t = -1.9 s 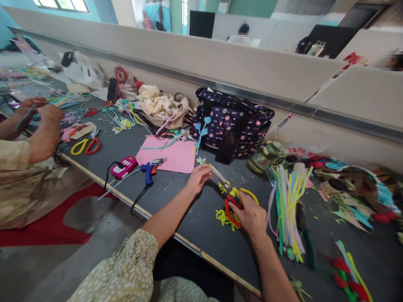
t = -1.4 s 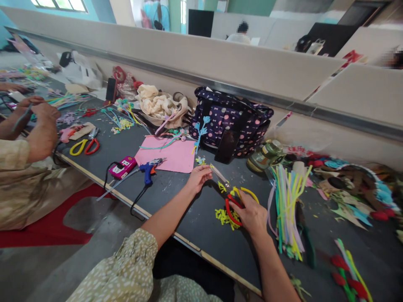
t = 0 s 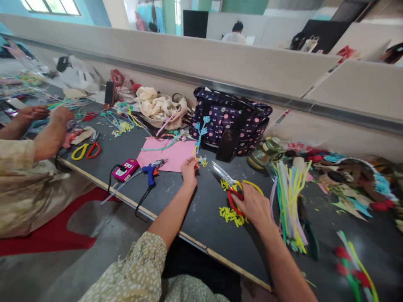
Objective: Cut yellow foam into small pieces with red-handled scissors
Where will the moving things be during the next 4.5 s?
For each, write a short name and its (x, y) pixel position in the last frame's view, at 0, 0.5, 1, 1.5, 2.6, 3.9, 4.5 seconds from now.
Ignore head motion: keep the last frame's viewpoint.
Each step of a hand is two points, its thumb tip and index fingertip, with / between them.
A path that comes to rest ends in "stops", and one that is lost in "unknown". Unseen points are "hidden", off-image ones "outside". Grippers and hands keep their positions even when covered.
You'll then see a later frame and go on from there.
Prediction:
scissors with red and yellow handles: (234, 186) (228, 189) (233, 190) (243, 189) (259, 186) (258, 188) (235, 193)
small yellow foam piece: (196, 160) (207, 164) (207, 165) (208, 166) (221, 172) (223, 188) (213, 167)
left hand: (198, 160)/(195, 159) (210, 164)/(208, 163) unknown
right hand: (233, 194)/(240, 186) (229, 193)/(236, 190) (232, 194)/(240, 192) (241, 194)/(248, 192) (260, 190)/(253, 187) (259, 191)/(251, 189) (236, 201)/(239, 191)

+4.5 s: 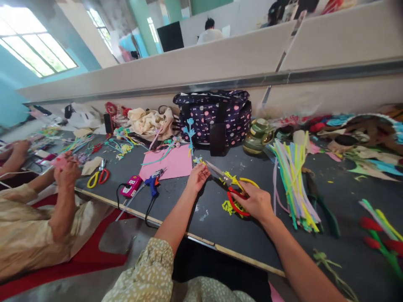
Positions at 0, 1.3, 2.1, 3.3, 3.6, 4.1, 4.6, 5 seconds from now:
small yellow foam piece: (206, 165) (205, 168) (204, 167) (201, 166) (201, 165) (200, 166) (201, 166) (196, 163)
left hand: (205, 166)/(203, 165) (206, 169)/(205, 168) (205, 169)/(204, 168) (203, 167)/(202, 166) (202, 166)/(202, 167) (203, 167)/(203, 170) (203, 167)/(202, 170) (197, 164)/(198, 165)

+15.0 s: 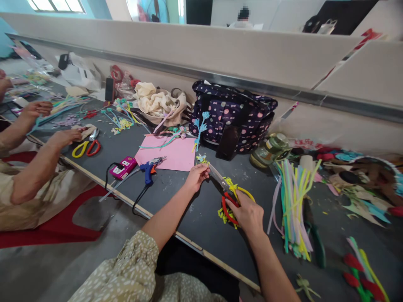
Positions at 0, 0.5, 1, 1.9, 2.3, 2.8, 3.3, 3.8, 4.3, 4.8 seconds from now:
scissors with red and yellow handles: (229, 190) (232, 190) (231, 188) (241, 189) (242, 189) (243, 189) (250, 188) (257, 197) (259, 190) (253, 187)
small yellow foam piece: (207, 164) (206, 164) (206, 161) (210, 169) (212, 170) (216, 172) (224, 183) hidden hidden hidden
left hand: (210, 166)/(208, 168) (206, 163)/(206, 166) (208, 164)/(208, 164) (211, 167)/(208, 169) (213, 168)/(210, 171) (216, 172)/(215, 175) (222, 183)/(221, 184) (228, 204)/(228, 205) (225, 210)/(224, 208) (225, 203)/(224, 202)
right hand: (228, 199)/(234, 190) (231, 196)/(238, 189) (230, 195)/(237, 189) (240, 195)/(246, 188) (241, 196)/(247, 188) (243, 195)/(249, 188) (249, 193)/(248, 190) (253, 197)/(253, 199) (251, 195)/(256, 191) (251, 195)/(253, 190)

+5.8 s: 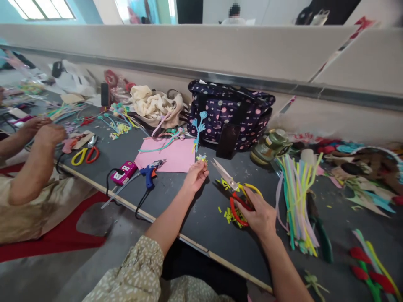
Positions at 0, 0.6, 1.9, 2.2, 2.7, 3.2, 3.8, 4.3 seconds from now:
right hand: (238, 202)/(244, 186) (234, 203)/(237, 188) (234, 202)/(236, 188) (234, 203)/(237, 188) (234, 202)/(237, 189) (233, 202)/(239, 188) (232, 200)/(238, 188) (229, 201)/(238, 186)

